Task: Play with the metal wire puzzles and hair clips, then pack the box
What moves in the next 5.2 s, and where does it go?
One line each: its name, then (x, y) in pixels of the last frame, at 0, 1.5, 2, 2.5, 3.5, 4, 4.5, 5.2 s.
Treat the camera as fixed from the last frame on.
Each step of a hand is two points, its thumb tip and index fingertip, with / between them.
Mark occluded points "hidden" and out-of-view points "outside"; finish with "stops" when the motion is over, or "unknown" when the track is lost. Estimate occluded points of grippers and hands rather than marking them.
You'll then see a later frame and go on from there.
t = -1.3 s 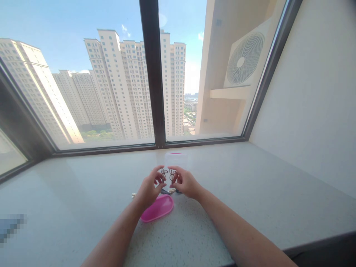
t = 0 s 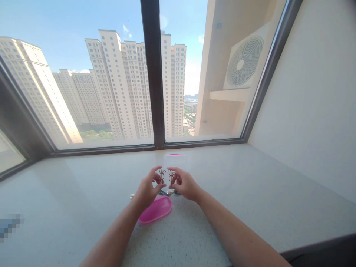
right hand: (171, 188)/(168, 170) (170, 188)/(168, 169) (171, 190)/(168, 171) (171, 194)/(168, 173) (172, 187)/(168, 168) (171, 190)/(166, 170) (170, 181)/(165, 174) (171, 177)/(172, 177)

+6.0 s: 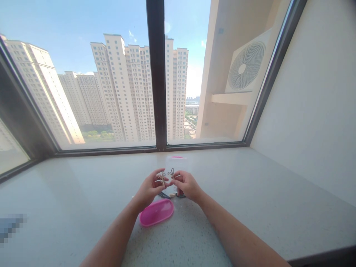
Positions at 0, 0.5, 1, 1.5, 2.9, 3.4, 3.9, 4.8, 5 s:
left hand: (167, 186)/(166, 170) (166, 186)/(166, 170) (165, 187)/(166, 170) (165, 185)/(166, 170) (162, 184)/(160, 173) (164, 185)/(160, 172) (163, 180)/(162, 179) (166, 184)/(166, 178) (166, 182)/(165, 179)

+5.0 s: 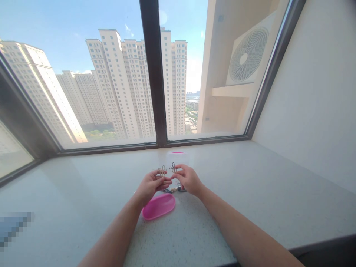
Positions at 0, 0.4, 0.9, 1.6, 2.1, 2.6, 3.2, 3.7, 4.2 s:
looped metal wire puzzle piece: (173, 168) (173, 168) (173, 168) (174, 167) (173, 168) (173, 168) (173, 171) (170, 178) (168, 175)
right hand: (174, 175)/(174, 170) (175, 175)/(174, 170) (175, 175)/(175, 170) (175, 174)/(174, 169) (174, 175)/(174, 170) (173, 175)/(172, 173) (172, 179)/(173, 173) (171, 183)/(172, 182) (169, 181)/(170, 181)

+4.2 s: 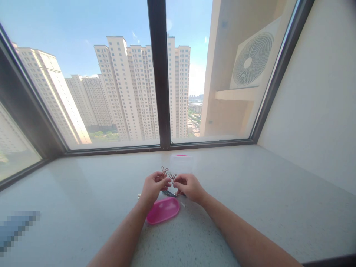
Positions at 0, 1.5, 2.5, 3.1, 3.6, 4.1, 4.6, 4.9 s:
right hand: (173, 184)/(173, 184) (177, 181)/(178, 182) (178, 181)/(178, 181) (176, 185)/(173, 178) (175, 181)/(175, 174) (174, 184)/(173, 175) (175, 183)/(176, 175) (174, 188)/(175, 177)

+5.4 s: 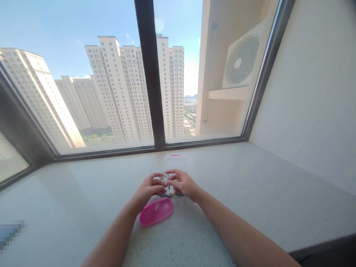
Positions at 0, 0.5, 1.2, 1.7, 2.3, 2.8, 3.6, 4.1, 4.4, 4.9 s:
left hand: (165, 188)/(163, 177) (167, 190)/(165, 178) (166, 188)/(161, 171) (166, 188)/(163, 171) (167, 190)/(165, 171) (167, 193)/(168, 174) (168, 189)/(165, 171) stops
right hand: (168, 183)/(166, 174) (169, 183)/(165, 176) (169, 180)/(170, 173) (170, 180)/(170, 173) (169, 185)/(168, 172) (169, 186)/(166, 172) (170, 186)/(169, 170) (171, 184)/(172, 174) (169, 183)/(172, 180) (169, 183)/(174, 181)

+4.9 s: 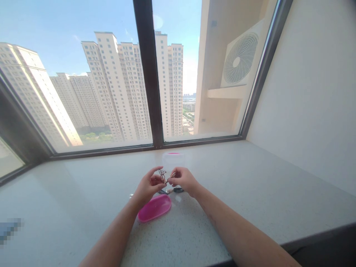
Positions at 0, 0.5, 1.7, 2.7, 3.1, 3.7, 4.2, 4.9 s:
left hand: (166, 185)/(163, 168) (166, 184)/(160, 166) (167, 186)/(164, 172) (168, 187)/(168, 181) (167, 186)/(167, 182) (168, 186)/(168, 182) (168, 185)/(168, 182) (167, 185)/(169, 179)

